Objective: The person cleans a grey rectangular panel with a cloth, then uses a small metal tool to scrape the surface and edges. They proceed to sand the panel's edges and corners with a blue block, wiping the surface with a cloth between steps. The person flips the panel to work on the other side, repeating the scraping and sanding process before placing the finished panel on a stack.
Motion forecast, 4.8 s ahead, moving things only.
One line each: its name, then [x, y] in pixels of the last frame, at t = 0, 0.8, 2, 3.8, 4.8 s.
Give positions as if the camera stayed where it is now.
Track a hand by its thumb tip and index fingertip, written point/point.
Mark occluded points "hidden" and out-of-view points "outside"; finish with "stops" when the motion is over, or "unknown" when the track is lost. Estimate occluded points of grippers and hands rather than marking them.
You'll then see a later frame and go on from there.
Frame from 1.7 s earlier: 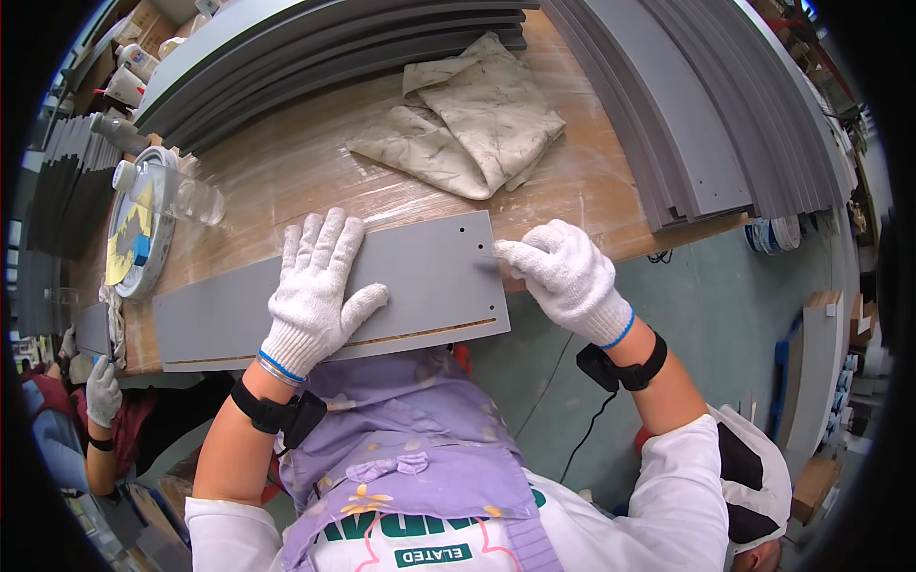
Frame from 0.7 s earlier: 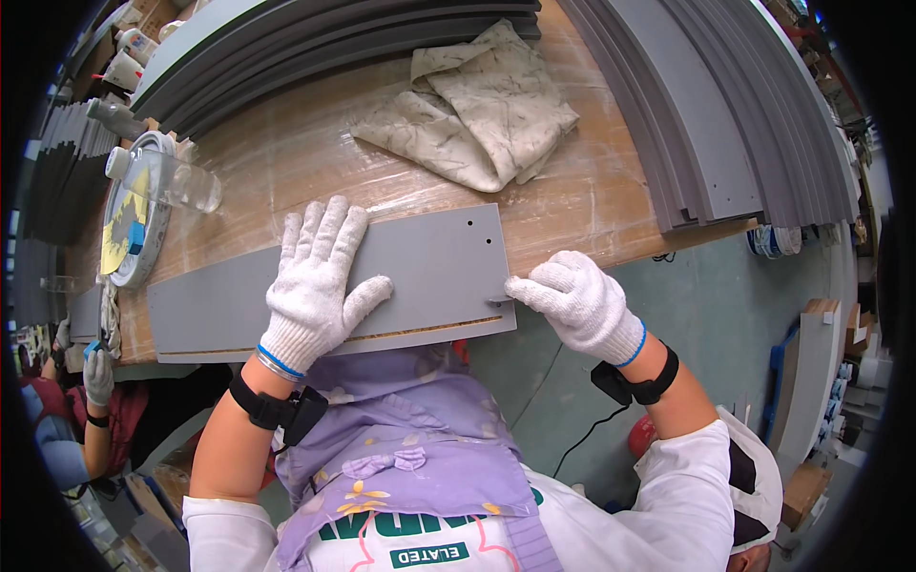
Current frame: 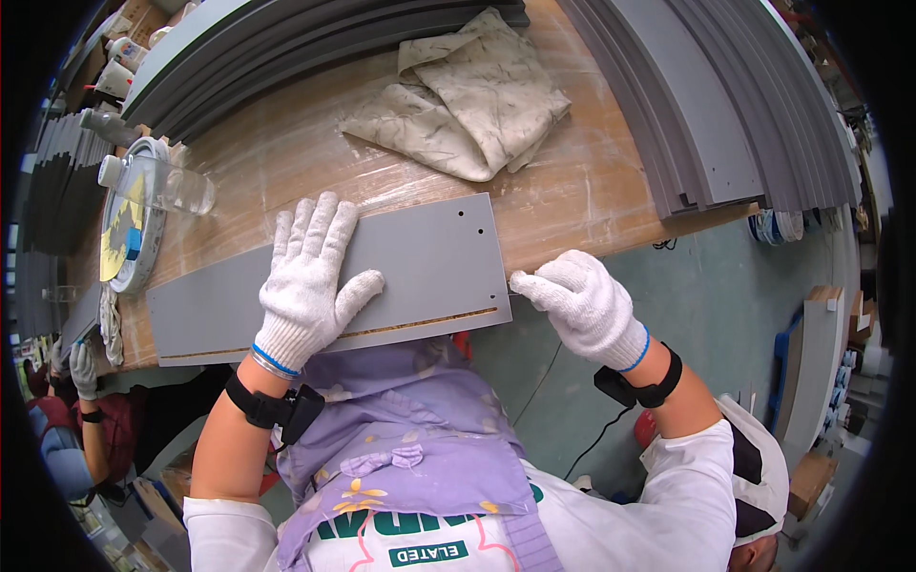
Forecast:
grey rectangular panel with groove: hidden [337, 282] [335, 286] [317, 284] [258, 297]
small metal scraper blade: [516, 298] [541, 307] [589, 319] [527, 178] [421, 278]
right hand: [543, 309]/[517, 283] [561, 317]/[545, 295] [603, 338]/[590, 323] [533, 157]/[510, 163] [420, 261]/[425, 275]

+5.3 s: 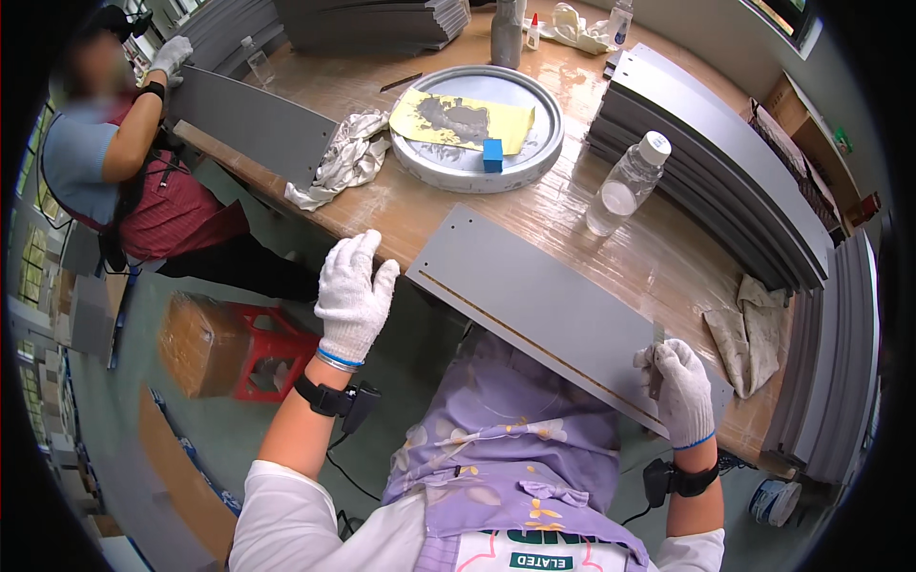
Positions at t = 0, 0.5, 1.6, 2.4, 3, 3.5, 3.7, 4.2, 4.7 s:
grey rectangular panel with groove: [558, 315] [555, 304] [593, 342] [602, 343] [625, 364] [612, 360] [612, 362] [611, 361] [618, 358]
small metal scraper blade: [657, 352] [647, 341] [666, 226] stops
stained beige cloth: [747, 336] [747, 336] [747, 336] [747, 336] [747, 336] [745, 323] [760, 339] [604, 323] [535, 350]
left hand: [394, 267]/[378, 240] [429, 287]/[412, 243] [485, 269]/[479, 220] [399, 255]/[389, 243] [433, 298]/[429, 294] [447, 290]/[459, 297] [449, 293]/[462, 304] [445, 293]/[469, 308] [445, 299]/[469, 308]
right hand: [661, 347]/[652, 356] [653, 342]/[646, 351] [666, 394]/[699, 365] [694, 437]/[700, 425] [724, 448]/[729, 434] [729, 341]/[760, 318] [770, 349]/[776, 334] [576, 376]/[618, 332] [552, 390]/[556, 360]

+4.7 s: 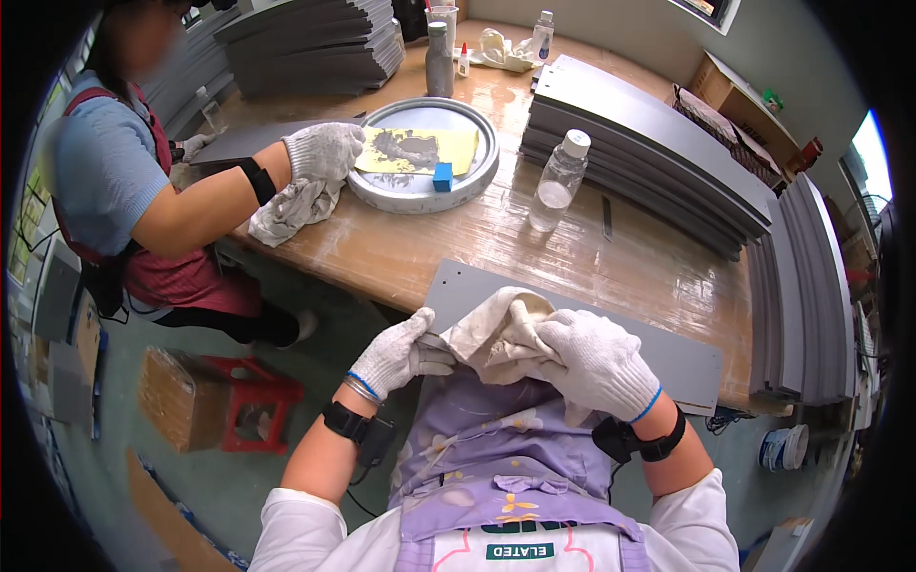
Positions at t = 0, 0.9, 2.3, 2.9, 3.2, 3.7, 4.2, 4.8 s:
grey rectangular panel with groove: [587, 336] [589, 344] [537, 324] [547, 339] [548, 342] [556, 369] [536, 333] [529, 346]
stained beige cloth: [508, 336] [752, 255] hidden [696, 257] stops
blue sanding block: [442, 176] [442, 176] [471, 217] [430, 273] [426, 270] [409, 324] [444, 240] [457, 261]
left hand: [420, 310]/[442, 316] [422, 304]/[435, 303] [485, 333]/[504, 345] [503, 343]/[507, 330] [505, 342]/[511, 334] [492, 340]/[506, 324] [497, 357]/[498, 338] [496, 368]/[508, 358]
right hand: [531, 371]/[529, 344] [756, 283]/[770, 258] [468, 189]/[459, 195] [449, 287]/[411, 250] [449, 289]/[401, 253] [440, 313]/[380, 289] [454, 247]/[424, 218] [459, 271]/[452, 238]

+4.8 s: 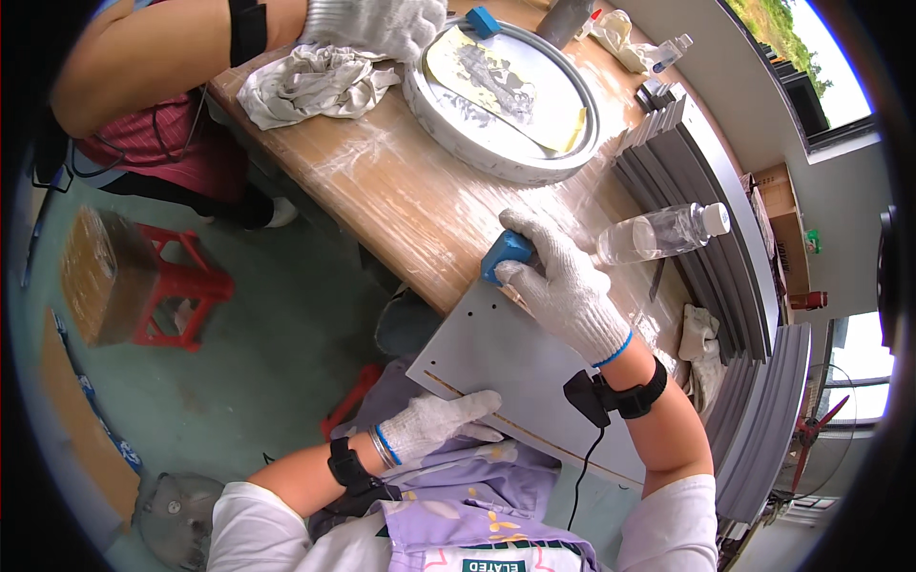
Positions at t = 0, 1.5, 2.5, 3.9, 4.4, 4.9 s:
grey rectangular panel with groove: [537, 383] [570, 417] [552, 409] [546, 397] stops
blue sanding block: [505, 257] [588, 335] [675, 414] [684, 437] [681, 441] [671, 457]
left hand: [495, 399]/[503, 382] [465, 383]/[481, 387] [445, 359]/[455, 351] [436, 345]/[445, 335] stops
right hand: [504, 274]/[511, 224] [584, 351]/[606, 326] [675, 420]/[690, 400] [684, 437]/[696, 429] [680, 443]/[692, 433] [668, 460]/[682, 448]

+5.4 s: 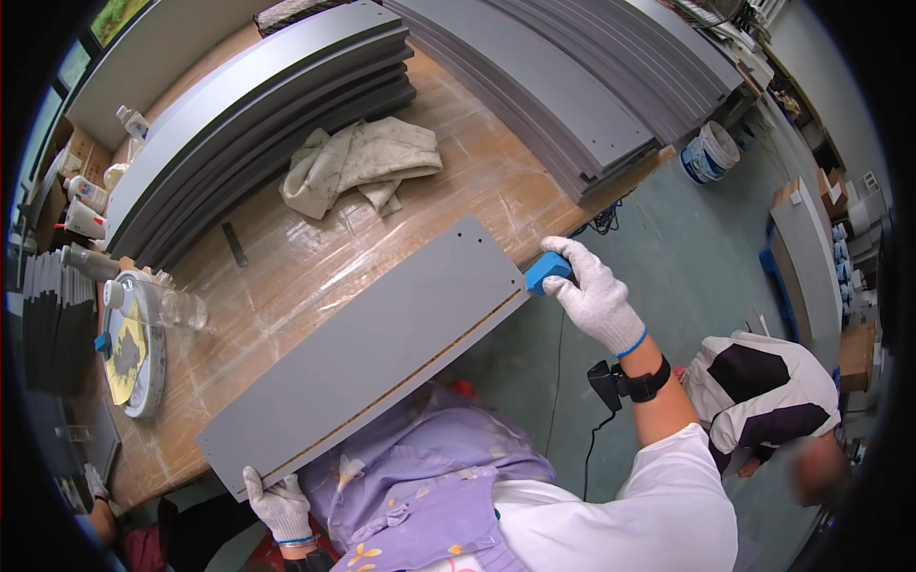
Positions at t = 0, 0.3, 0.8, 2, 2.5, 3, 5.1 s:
grey rectangular panel with groove: [375, 355] [375, 352] [378, 353] [386, 333] [377, 337] [363, 346] [248, 430]
blue sanding block: [547, 273] [555, 276] [495, 213] [548, 283] [481, 339] [434, 370] [259, 491]
left hand: [243, 471]/[251, 452] [244, 470]/[251, 452] [243, 468]/[251, 452] [253, 453]/[257, 438] [257, 447]/[261, 435] [233, 483]/[243, 460] [226, 483]/[255, 453]
right hand: [549, 282]/[551, 243] [556, 284]/[562, 245] [497, 221]/[504, 185] [532, 299]/[559, 270] [474, 352]/[485, 328] [440, 378]/[423, 366] [277, 493]/[245, 488]

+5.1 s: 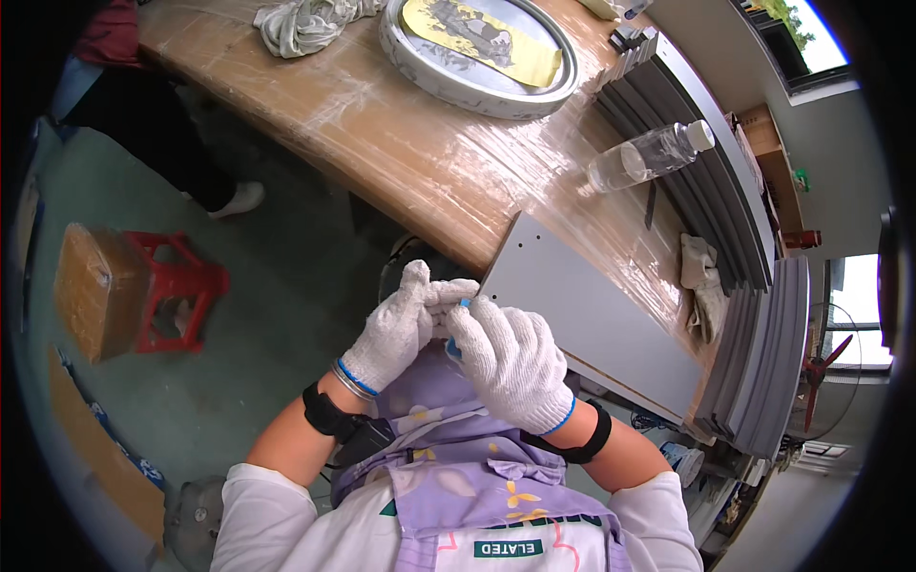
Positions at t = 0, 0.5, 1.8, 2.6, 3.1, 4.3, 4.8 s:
grey rectangular panel with groove: [608, 326] [608, 325] [579, 335] [575, 330] [602, 328] [611, 344] [609, 335]
stained beige cloth: [701, 286] [701, 286] [701, 286] [701, 286] [701, 286] [701, 286] [687, 269]
blue sanding block: [458, 329] [478, 325] [655, 421] [676, 432] [685, 424] [520, 79] [520, 79]
left hand: [410, 260]/[475, 288] [404, 259]/[469, 290] [377, 240]/[410, 257] [381, 238]/[409, 256] [380, 250]/[423, 272] [452, 322]/[476, 322] [463, 323]/[479, 327]
right hand: [468, 351]/[458, 312] [486, 362]/[482, 329] [637, 420]/[665, 419] [670, 431]/[688, 435] [686, 420]/[701, 420] [586, 215]/[585, 195] [698, 276]/[705, 281]

